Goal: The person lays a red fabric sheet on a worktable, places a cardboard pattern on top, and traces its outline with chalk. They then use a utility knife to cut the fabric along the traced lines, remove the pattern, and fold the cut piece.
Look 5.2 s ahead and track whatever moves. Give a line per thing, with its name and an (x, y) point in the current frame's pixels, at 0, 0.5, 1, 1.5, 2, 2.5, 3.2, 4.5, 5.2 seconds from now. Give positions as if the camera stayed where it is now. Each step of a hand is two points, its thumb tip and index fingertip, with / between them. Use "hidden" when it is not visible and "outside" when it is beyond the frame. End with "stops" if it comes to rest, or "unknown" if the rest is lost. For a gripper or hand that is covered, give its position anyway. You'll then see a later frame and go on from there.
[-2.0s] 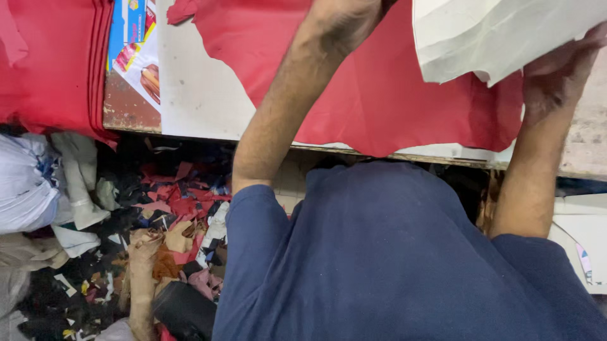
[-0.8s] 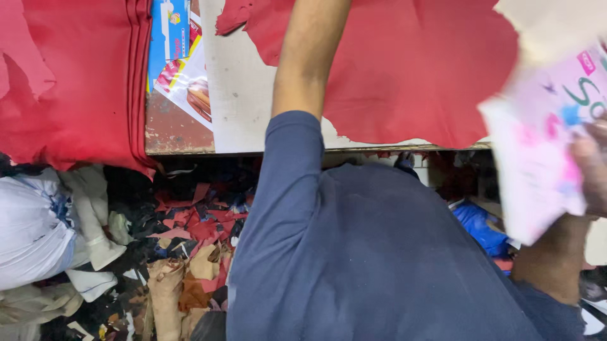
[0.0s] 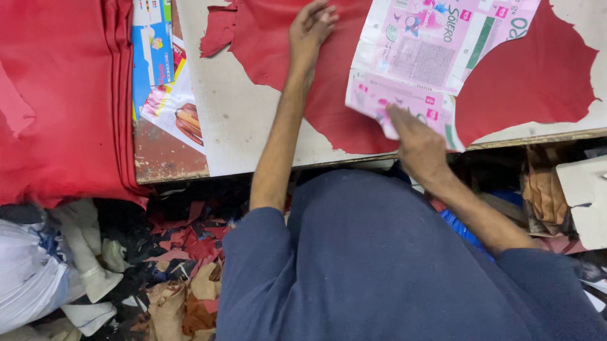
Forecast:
cardboard pattern with a pink printed side: (432, 47) (523, 51) (403, 60) (391, 60) (373, 47) (368, 37) (364, 49) (375, 46) (374, 45)
right hand: (408, 129)/(392, 105) (574, 72)/outside (414, 126)/(471, 109) (394, 134)/(410, 108) (396, 126)/(414, 98) (406, 129)/(406, 104) (380, 139)/(389, 107) (370, 142)/(375, 104) (448, 109)/(459, 108)

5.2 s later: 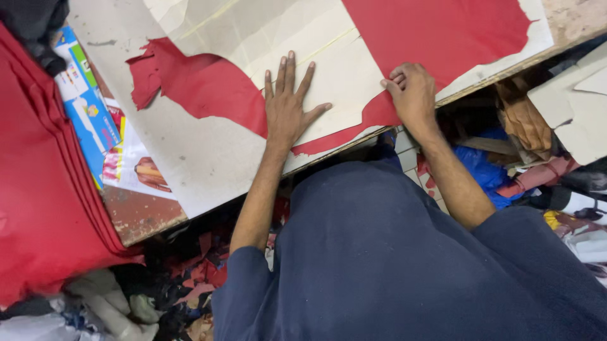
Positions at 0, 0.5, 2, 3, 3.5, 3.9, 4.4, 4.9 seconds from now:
cardboard pattern with a pink printed side: (289, 43) (313, 55) (286, 37) (280, 25) (295, 31) (307, 41) (327, 59) (327, 57)
pale yellow tailor's chalk: hidden hidden hidden hidden hidden hidden (346, 129) (312, 141)
left hand: (332, 107)/(311, 64) (341, 96)/(319, 64) (344, 105)/(315, 65) (344, 108)/(317, 68) (345, 103)/(319, 64) (350, 103)/(322, 64) (316, 123)/(322, 61) (300, 126)/(326, 62)
right hand: (384, 82)/(394, 77) (383, 86)/(392, 82) outside/(544, 332) outside unknown

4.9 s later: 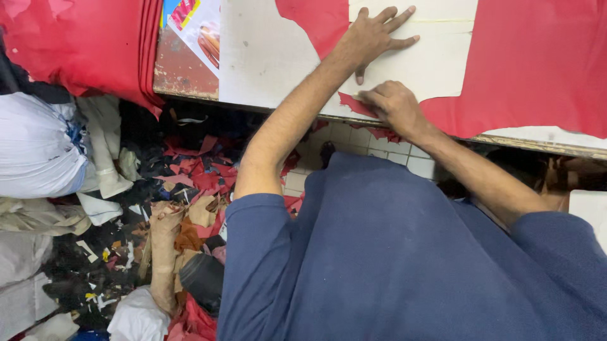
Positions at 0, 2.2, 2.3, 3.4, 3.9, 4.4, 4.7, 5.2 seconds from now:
cardboard pattern with a pink printed side: (422, 33) hidden (417, 61) (407, 8) (417, 14) (416, 56) (414, 54) (410, 54)
pale yellow tailor's chalk: (360, 98) (485, 85) (476, 84) (478, 25) (439, 123) (439, 89) (443, 93) (433, 88)
right hand: (371, 103)/(363, 94) (489, 88)/(492, 71) (473, 92)/(481, 72) (474, 36)/(483, 26) (430, 127)/(445, 115) (436, 93)/(443, 91) (444, 101)/(449, 94) (430, 93)/(435, 91)

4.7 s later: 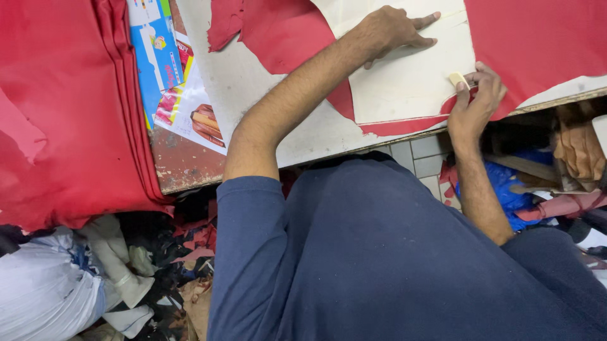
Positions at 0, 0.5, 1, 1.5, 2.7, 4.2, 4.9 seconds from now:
cardboard pattern with a pink printed side: (413, 55) (408, 57) (420, 60) (422, 52) outside (386, 5) outside
pale yellow tailor's chalk: (458, 81) (453, 82) (353, 97) (346, 73) (479, 0) outside outside
left hand: (381, 53)/(438, 33) (372, 51)/(432, 40) (415, 53)/(437, 20) (421, 44)/(443, 21) (372, 40)/(426, 44) (369, 33)/(311, 24) unknown
right hand: (462, 89)/(467, 80) (452, 87)/(457, 84) (354, 104)/(356, 90) (345, 73)/(352, 67) (481, 6)/(487, 0) outside outside

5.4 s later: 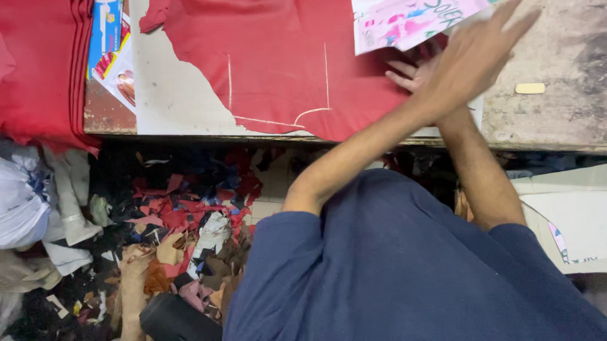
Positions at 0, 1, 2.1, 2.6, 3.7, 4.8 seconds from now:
cardboard pattern with a pink printed side: (413, 19) (386, 47) (387, 46) (385, 47) (383, 34) (385, 46)
right hand: (458, 37)/(423, 24) (416, 94)/(418, 89) (422, 97)/(428, 88) (439, 89)/(444, 73) (443, 43)/(461, 24) (448, 24)/(453, 22)

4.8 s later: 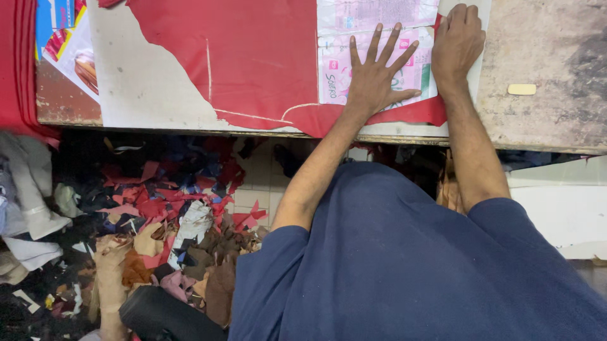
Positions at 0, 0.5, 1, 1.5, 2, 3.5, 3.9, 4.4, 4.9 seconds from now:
cardboard pattern with a pink printed side: (377, 36) (376, 47) (377, 49) (376, 49) (374, 43) (372, 53) (383, 68) stops
pale yellow tailor's chalk: (522, 89) (522, 89) (522, 89) (522, 89) (511, 81) (458, 89) (381, 118) (360, 122) hidden
left hand: (419, 96)/(416, 43) (403, 94)/(407, 45) (405, 96)/(408, 45) (408, 98)/(405, 46) (407, 96)/(405, 46) (378, 83)/(419, 82) (377, 68)/(416, 71) (383, 71)/(405, 66) (402, 70)/(407, 52)
right hand: (444, 16)/(450, 14) (413, 94)/(435, 78) (418, 93)/(441, 80) (427, 90)/(435, 64) (490, 91)/(491, 70) (469, 92)/(464, 92) (387, 119)/(390, 107) (361, 124)/(363, 113) (338, 106)/(329, 99)

